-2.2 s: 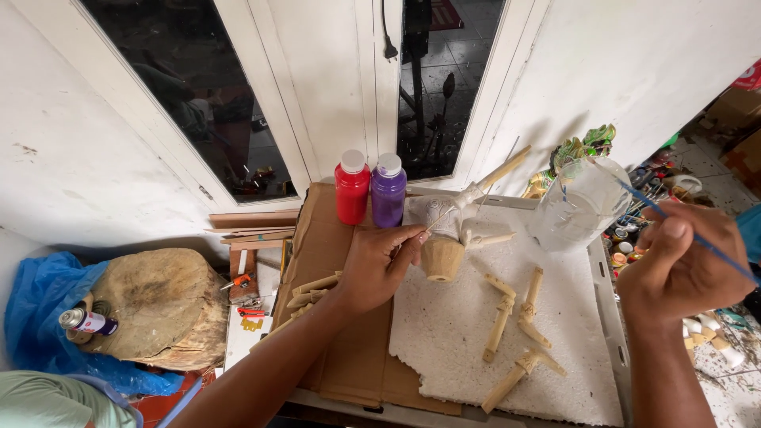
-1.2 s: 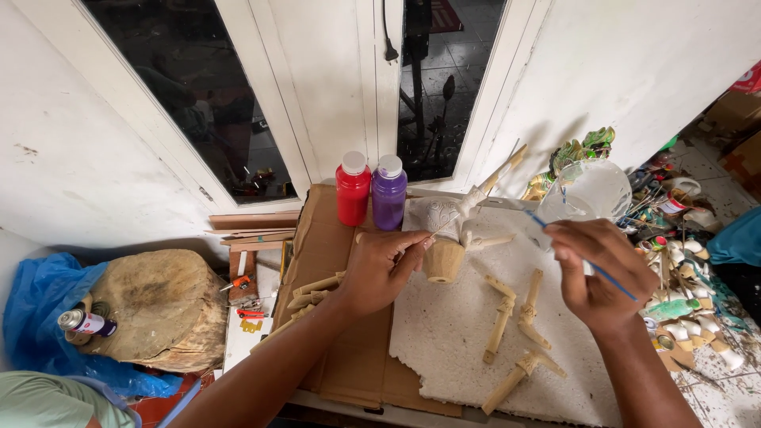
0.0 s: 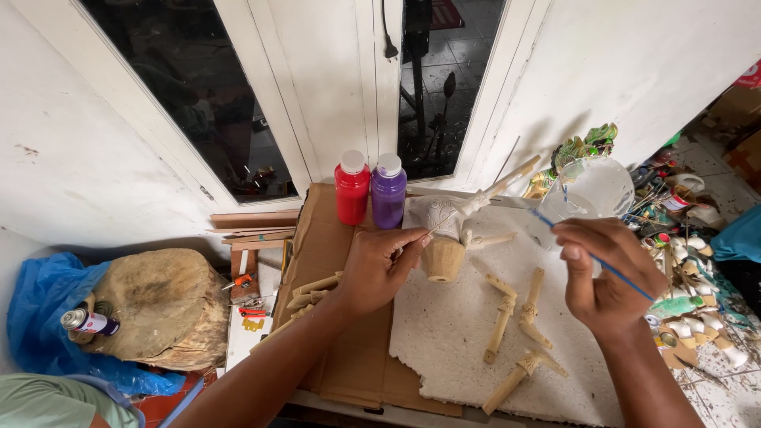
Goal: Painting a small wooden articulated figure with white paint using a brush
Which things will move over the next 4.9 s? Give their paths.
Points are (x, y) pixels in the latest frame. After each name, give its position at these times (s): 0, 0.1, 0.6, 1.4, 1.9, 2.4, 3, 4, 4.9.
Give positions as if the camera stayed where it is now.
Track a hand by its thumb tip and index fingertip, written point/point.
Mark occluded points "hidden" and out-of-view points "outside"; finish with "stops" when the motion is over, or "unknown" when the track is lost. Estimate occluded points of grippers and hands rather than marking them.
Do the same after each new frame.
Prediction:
blue paintbrush: (577, 241) (564, 251) (565, 248) (565, 241) (560, 240) (555, 229) (560, 233) (587, 219) (580, 225)
jointed wooden figure arm on a thin stick: (485, 196) (483, 196) (483, 193) (481, 191) (476, 188) (474, 185) (477, 187) (478, 190) (491, 210)
left hand: (426, 241)/(434, 234) (425, 242)/(433, 234) (425, 241)/(434, 235) (425, 241)/(435, 235) (425, 241)/(434, 234) (426, 243)/(435, 233) (422, 239)/(428, 250) (426, 241)/(435, 239) (425, 243)/(433, 234)
right hand: (576, 240)/(557, 235) (559, 251)/(547, 241) (559, 247)/(547, 238) (562, 243)/(550, 234) (554, 241)/(544, 232) (554, 237)/(547, 227) (558, 237)/(544, 228) (586, 221)/(579, 210) (571, 221)/(566, 213)

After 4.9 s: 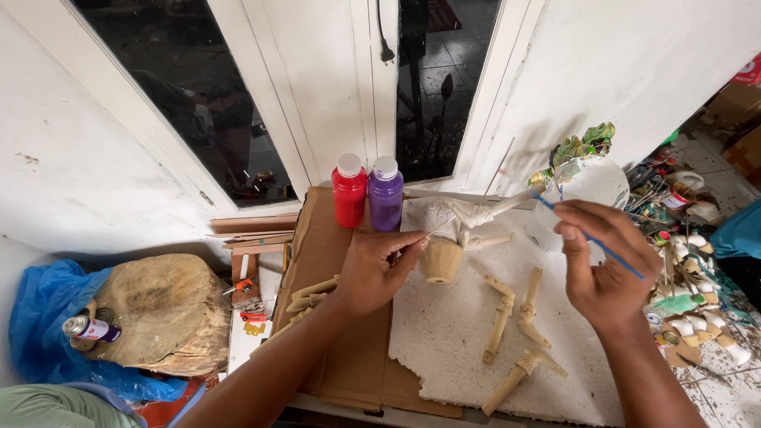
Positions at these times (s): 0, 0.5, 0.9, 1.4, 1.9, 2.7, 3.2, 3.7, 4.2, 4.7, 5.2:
blue paintbrush: (575, 226) (587, 237) (586, 228) (569, 237) (583, 230) (589, 227) (587, 229) (595, 229) (596, 224) (616, 226) (636, 194)
jointed wooden figure arm on a thin stick: (487, 212) (483, 203) (483, 202) (481, 202) (479, 196) (481, 199) (482, 201) (481, 197) (478, 193) (477, 193) (464, 180)
right hand: (566, 222)/(562, 214) (583, 229)/(569, 227) (584, 224)/(572, 217) (561, 234)/(553, 229) (578, 226)/(566, 220) (585, 222)/(571, 213) (582, 226)/(568, 219) (591, 222)/(575, 219) (596, 222)/(581, 211) (623, 222)/(601, 221) (629, 188)/(634, 209)

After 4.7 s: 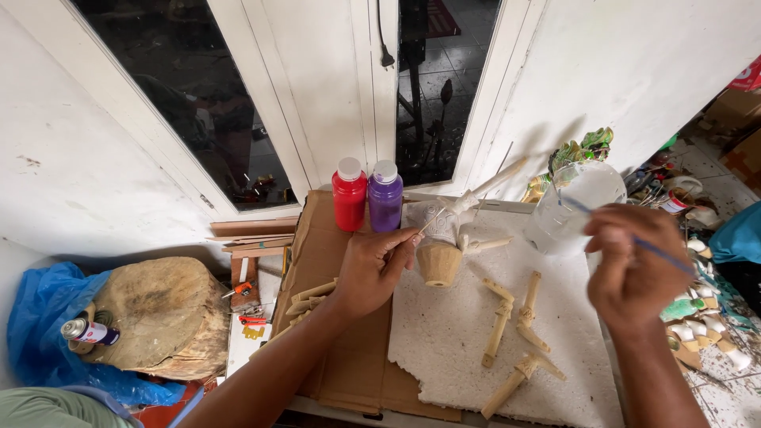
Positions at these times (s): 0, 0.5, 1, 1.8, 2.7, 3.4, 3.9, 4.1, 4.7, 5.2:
blue paintbrush: (612, 228) (632, 196) (648, 199) (567, 243) (571, 233) (558, 238) (568, 238) (569, 237) (566, 240) (580, 224)
jointed wooden figure arm on a thin stick: (474, 196) (462, 183) (462, 185) (478, 197) stops
left hand: (412, 241)/(426, 232) (415, 245)/(426, 241) (420, 247)/(428, 239) (427, 255)/(437, 246) stops
right hand: (619, 224)/(597, 223) (625, 191)/(630, 212) (636, 186)/(637, 201) (559, 241)/(553, 234) (566, 229)/(557, 221) (551, 238)/(539, 230) (563, 235)/(548, 229) (567, 235)/(550, 227) (558, 239)/(545, 229) (581, 222)/(570, 215)

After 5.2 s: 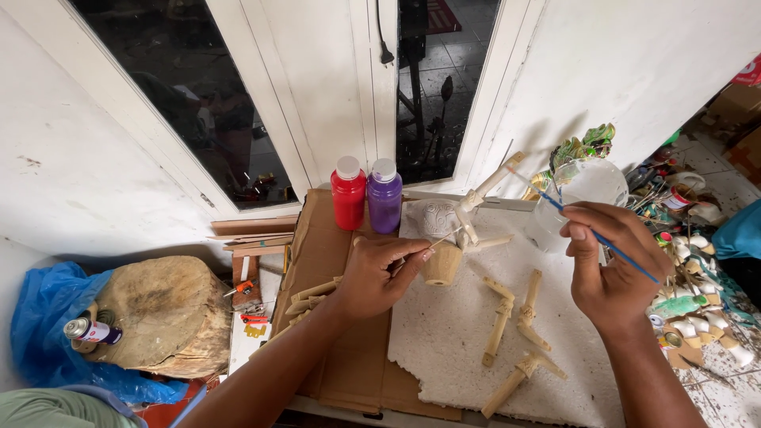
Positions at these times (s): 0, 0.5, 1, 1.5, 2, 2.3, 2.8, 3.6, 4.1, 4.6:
blue paintbrush: (580, 224) (586, 221) (582, 224) (580, 226) (593, 223) (589, 226) (582, 229) (561, 248) (579, 233) (587, 224)
right hand: (581, 221)/(571, 214) (587, 218)/(574, 210) (582, 221)/(567, 215) (581, 222)/(568, 215) (595, 220)/(579, 208) (590, 222)/(573, 213) (578, 227)/(563, 217) (554, 246)/(539, 237) (575, 229)/(563, 221) (587, 223)/(574, 212)

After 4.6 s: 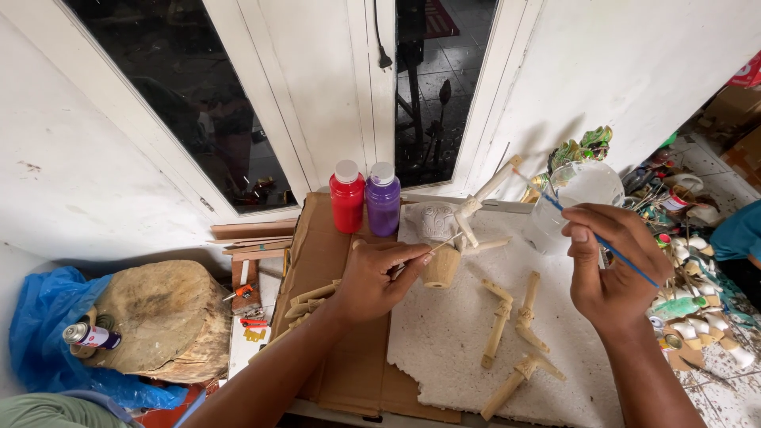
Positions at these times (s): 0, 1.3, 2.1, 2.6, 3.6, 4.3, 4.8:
blue paintbrush: (583, 226) (564, 237) (576, 220) (575, 221) (564, 231) (556, 240) (560, 240)
left hand: (427, 257)/(436, 246) (425, 255)/(433, 246) (421, 254)/(431, 243) (420, 252)/(430, 244) (414, 247)/(424, 243) stops
right hand: (583, 225)/(570, 214) (557, 235)/(545, 228) (571, 218)/(564, 208) (572, 220)/(562, 211) (557, 227)/(548, 218) (550, 236)/(537, 230) (553, 237)/(543, 227)

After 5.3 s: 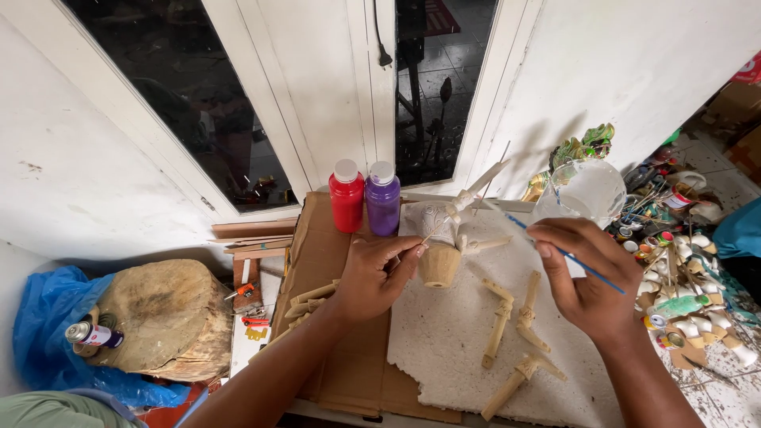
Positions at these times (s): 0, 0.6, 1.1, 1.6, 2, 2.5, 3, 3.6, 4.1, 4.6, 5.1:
blue paintbrush: (551, 244) (544, 238) (535, 248) (555, 236) (553, 239) (553, 242) (558, 238) (563, 233) (564, 231) (571, 229) (583, 212)
right hand: (543, 242)/(532, 234) (539, 238)/(527, 230) (529, 248)/(516, 236) (550, 235)/(539, 229) (544, 237)/(534, 231) (546, 239)/(533, 232) (549, 236)/(537, 227) (555, 230)/(540, 224) (557, 227)/(544, 223) (566, 224)/(553, 218) (580, 211)/(571, 198)

